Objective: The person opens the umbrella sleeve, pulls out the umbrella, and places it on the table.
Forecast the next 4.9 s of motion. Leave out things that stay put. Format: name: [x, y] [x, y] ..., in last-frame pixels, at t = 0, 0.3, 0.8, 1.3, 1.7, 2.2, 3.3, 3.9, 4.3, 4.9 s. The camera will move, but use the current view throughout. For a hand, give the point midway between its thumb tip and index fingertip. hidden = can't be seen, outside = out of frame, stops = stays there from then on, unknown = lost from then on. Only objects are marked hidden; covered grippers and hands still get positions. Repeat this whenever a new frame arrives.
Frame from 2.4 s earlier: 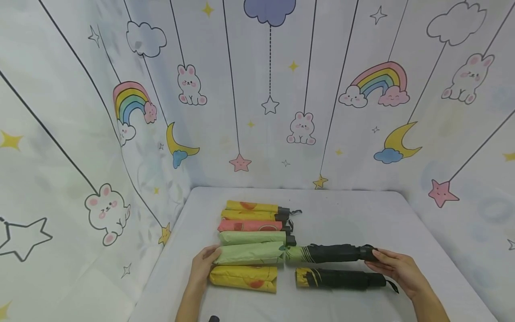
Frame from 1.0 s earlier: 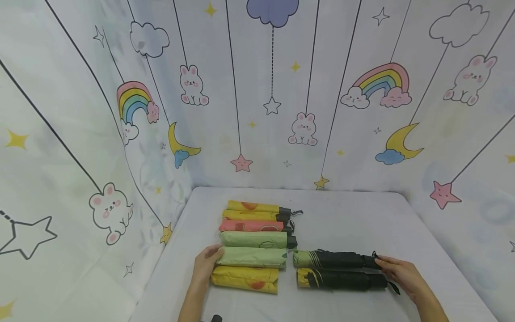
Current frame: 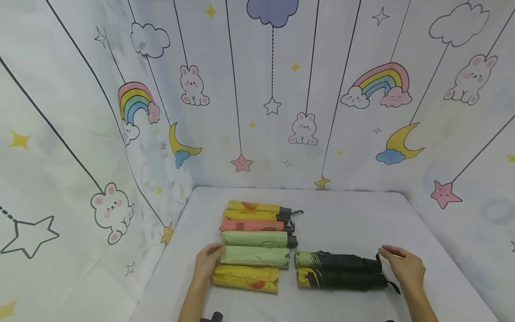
left hand: [224, 247] [223, 245] [221, 239] [223, 236] stops
right hand: [385, 248] [371, 242] [348, 239] [327, 236] [310, 239] [302, 236] [296, 237] [295, 238] [293, 237] [292, 232]

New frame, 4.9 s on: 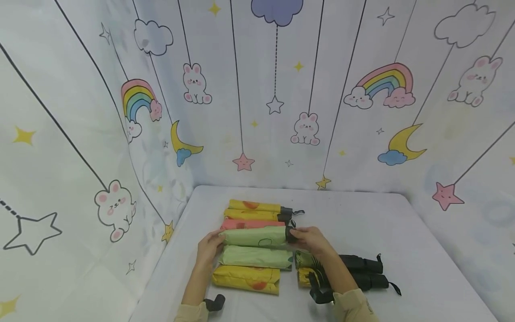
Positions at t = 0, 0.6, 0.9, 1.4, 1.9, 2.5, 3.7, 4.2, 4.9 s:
black and green folded umbrella: [291, 235] [292, 233] [293, 233] [294, 232] [296, 233] [298, 233] [303, 233] [305, 234] [308, 234]
right hand: [293, 232] [295, 231] [296, 230] [300, 230] [304, 230] [309, 229] [319, 231] [324, 230] [330, 230]

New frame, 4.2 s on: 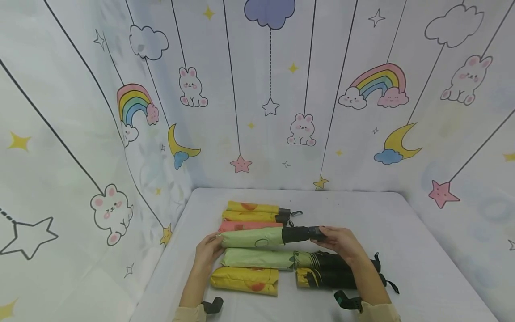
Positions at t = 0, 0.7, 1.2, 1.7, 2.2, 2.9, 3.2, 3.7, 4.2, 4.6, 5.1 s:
black and green folded umbrella: [302, 234] [305, 234] [306, 235] [308, 235] [312, 235] [317, 236] [319, 237] [324, 238] [329, 239] [332, 240] [334, 243]
right hand: [320, 230] [327, 230] [333, 230] [338, 231] [344, 232] [353, 234] [357, 235] [362, 237] [368, 237] [371, 239] [373, 241]

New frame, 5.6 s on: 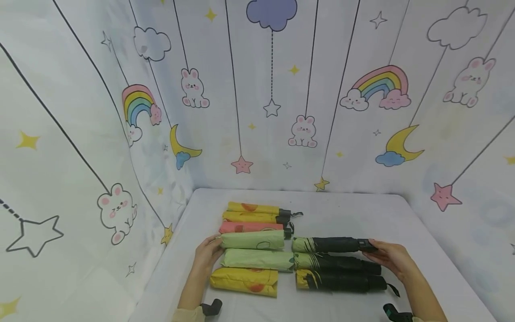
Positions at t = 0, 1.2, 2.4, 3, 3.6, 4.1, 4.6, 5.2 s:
left hand: [221, 238] [224, 238] [218, 233] [218, 226] [222, 223] [224, 220] [225, 218] [226, 216]
right hand: [370, 243] [371, 251] [331, 230] [306, 225] [298, 226] [293, 222] [290, 220] [289, 222]

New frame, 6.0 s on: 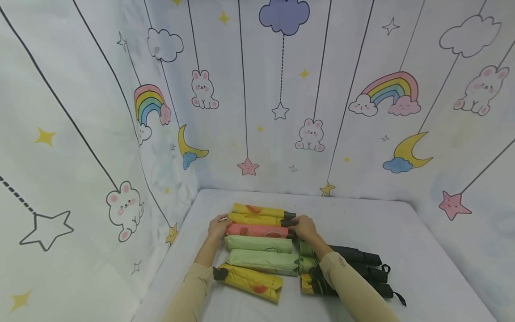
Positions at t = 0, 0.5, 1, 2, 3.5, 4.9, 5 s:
black and yellow folded umbrella: [288, 223] [287, 220] [286, 216] [284, 214] stops
right hand: [292, 225] [292, 221] [290, 216] [289, 212] [291, 210] stops

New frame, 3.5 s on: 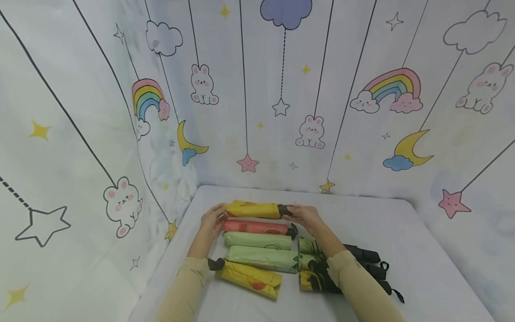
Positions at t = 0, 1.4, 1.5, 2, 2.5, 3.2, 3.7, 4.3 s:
right hand: [290, 207] [292, 208] [293, 208] [293, 207] [294, 208] [297, 208] [301, 207] [304, 206]

